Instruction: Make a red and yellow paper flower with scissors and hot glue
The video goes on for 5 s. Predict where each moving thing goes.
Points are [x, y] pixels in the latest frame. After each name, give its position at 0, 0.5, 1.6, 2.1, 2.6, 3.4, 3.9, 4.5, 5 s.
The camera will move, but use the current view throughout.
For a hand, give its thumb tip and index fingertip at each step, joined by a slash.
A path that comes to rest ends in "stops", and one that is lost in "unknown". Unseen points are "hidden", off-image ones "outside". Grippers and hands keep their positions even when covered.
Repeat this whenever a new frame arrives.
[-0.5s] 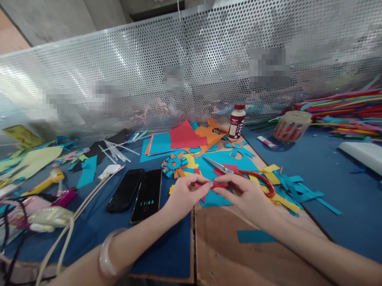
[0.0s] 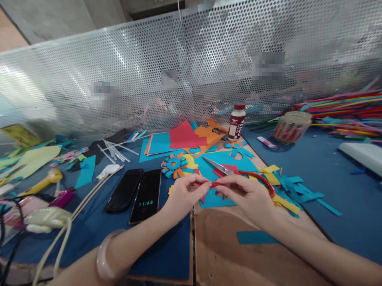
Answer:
small red paper petal: [214, 184] [214, 184] [214, 183] [214, 183] [214, 184] [210, 188] [215, 180] [218, 196] [209, 183]
left hand: [211, 183]/[210, 185] [212, 187]/[212, 186] [211, 185]/[211, 185] [210, 186]/[210, 185] [211, 187]/[211, 185] [211, 187]/[211, 190] [206, 179]/[212, 181] [216, 193]/[216, 192] [210, 180]/[209, 183]
right hand: [217, 188]/[216, 184] [218, 187]/[215, 185] [218, 185]/[218, 185] [217, 187]/[216, 186] [219, 187]/[219, 191] [214, 190]/[216, 194] [217, 185]/[225, 194] [216, 192]/[217, 206] [221, 184]/[214, 179]

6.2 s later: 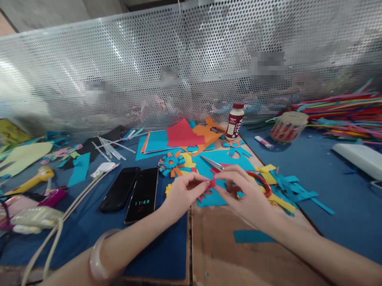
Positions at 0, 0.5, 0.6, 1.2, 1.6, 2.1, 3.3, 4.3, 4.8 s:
left hand: [211, 183]/[211, 183] [210, 184]/[212, 185] [210, 185]/[211, 184] [211, 188]/[213, 186] [212, 190]/[214, 187] [212, 189]/[208, 183] [214, 190]/[211, 191] [211, 186]/[210, 192] [211, 186]/[214, 187]
right hand: [218, 187]/[214, 181] [220, 189]/[212, 190] [220, 188]/[213, 190] [217, 188]/[214, 185] [217, 187]/[216, 188] [215, 186]/[215, 188] [215, 185]/[219, 193] [223, 195]/[214, 191] [223, 196]/[214, 194]

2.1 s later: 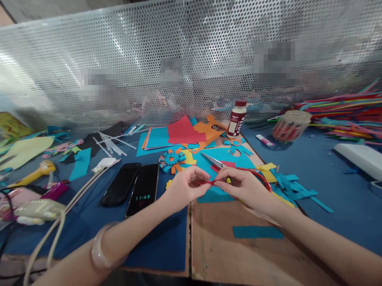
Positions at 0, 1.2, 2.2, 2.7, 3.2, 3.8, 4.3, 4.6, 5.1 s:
left hand: [212, 185]/[209, 180] [215, 186]/[211, 187] [211, 182]/[211, 189] [212, 182]/[214, 183] [211, 182]/[215, 181] [212, 186]/[212, 183] stops
right hand: [216, 183]/[216, 184] [215, 181]/[219, 189] [223, 192]/[214, 187] [223, 193]/[214, 191] [221, 186]/[217, 185] stops

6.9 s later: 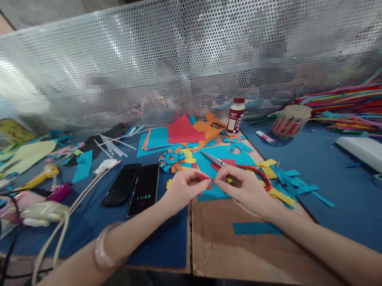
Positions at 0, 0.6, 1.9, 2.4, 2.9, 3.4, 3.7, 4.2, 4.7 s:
small red paper petal: [207, 179] [211, 183] [212, 188] [216, 192] [213, 178] [213, 179] [209, 177] [208, 173] [209, 174]
left hand: [211, 182]/[211, 181] [212, 181]/[211, 183] [212, 183]/[211, 191] [215, 191]/[212, 194] [210, 178]/[209, 181] [212, 183]/[211, 182] [210, 178]/[208, 177] [207, 174]/[206, 174] [207, 174]/[207, 174]
right hand: [216, 180]/[218, 184] [216, 181]/[220, 185] [216, 186]/[223, 192] [217, 189]/[225, 196] [217, 176]/[218, 183] [216, 179]/[219, 186] [220, 176]/[215, 176] [216, 178]/[210, 173] [213, 177]/[208, 175]

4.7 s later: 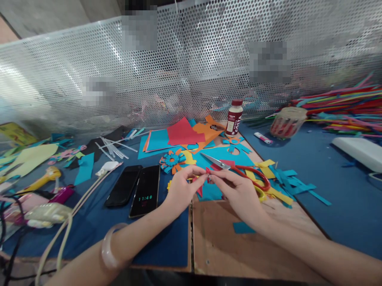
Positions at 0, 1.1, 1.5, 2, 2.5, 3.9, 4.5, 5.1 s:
left hand: [207, 174]/[207, 174] [207, 174]/[205, 171] [209, 175]/[207, 173] [207, 175]/[207, 176] [207, 176]/[208, 177] [211, 180]/[210, 183] [210, 180]/[209, 171] [207, 174]/[210, 169]
right hand: [212, 177]/[208, 176] [212, 176]/[208, 175] [212, 177]/[208, 178] [211, 177]/[209, 180] [213, 176]/[210, 178] [213, 175]/[212, 180] [215, 173]/[217, 180] [214, 171]/[214, 177]

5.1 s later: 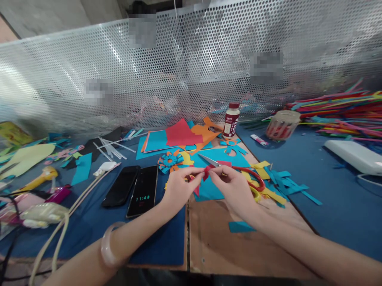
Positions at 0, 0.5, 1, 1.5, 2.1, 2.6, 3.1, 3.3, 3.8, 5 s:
small red paper petal: [207, 172] [206, 176] [208, 175] [201, 174] [191, 173] [192, 173] [190, 171] [189, 171] [187, 174] [191, 171]
yellow paper flower: hidden hidden hidden [170, 188] [176, 187] [181, 184] [182, 184] [182, 187] [177, 191] [165, 188]
left hand: [204, 174]/[206, 170] [204, 175]/[204, 171] [202, 172]/[205, 170] [177, 183]/[172, 177] [184, 189]/[185, 177] [189, 184]/[188, 182] [188, 182]/[185, 183] [187, 184]/[185, 185] [183, 187]/[178, 189] [172, 184]/[168, 186]
right hand: [211, 172]/[210, 177] [210, 171]/[210, 175] [210, 173]/[215, 179] [202, 172]/[205, 174] [194, 170]/[198, 174] [191, 171]/[198, 176] [189, 180]/[192, 181] [189, 180]/[193, 184] [189, 180]/[191, 185] unknown

